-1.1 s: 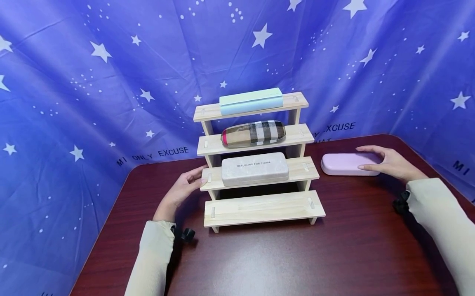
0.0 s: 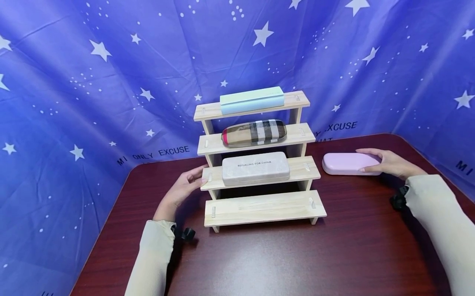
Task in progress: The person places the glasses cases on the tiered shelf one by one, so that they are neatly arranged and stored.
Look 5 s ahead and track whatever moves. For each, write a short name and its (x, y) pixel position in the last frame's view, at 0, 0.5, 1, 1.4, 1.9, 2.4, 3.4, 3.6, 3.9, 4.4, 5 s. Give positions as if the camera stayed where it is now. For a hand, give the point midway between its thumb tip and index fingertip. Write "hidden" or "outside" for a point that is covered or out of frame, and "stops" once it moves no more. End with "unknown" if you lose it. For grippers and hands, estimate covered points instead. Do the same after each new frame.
pink glasses case: (353, 164) (352, 164) (352, 163) (358, 156) (367, 144) (362, 146) (300, 183) (287, 192) (276, 202) (266, 210) (261, 207)
right hand: (366, 161) (367, 164) (367, 165) (374, 158) (385, 144) (380, 145) (316, 183) (303, 192) (291, 202) (279, 211) (275, 208)

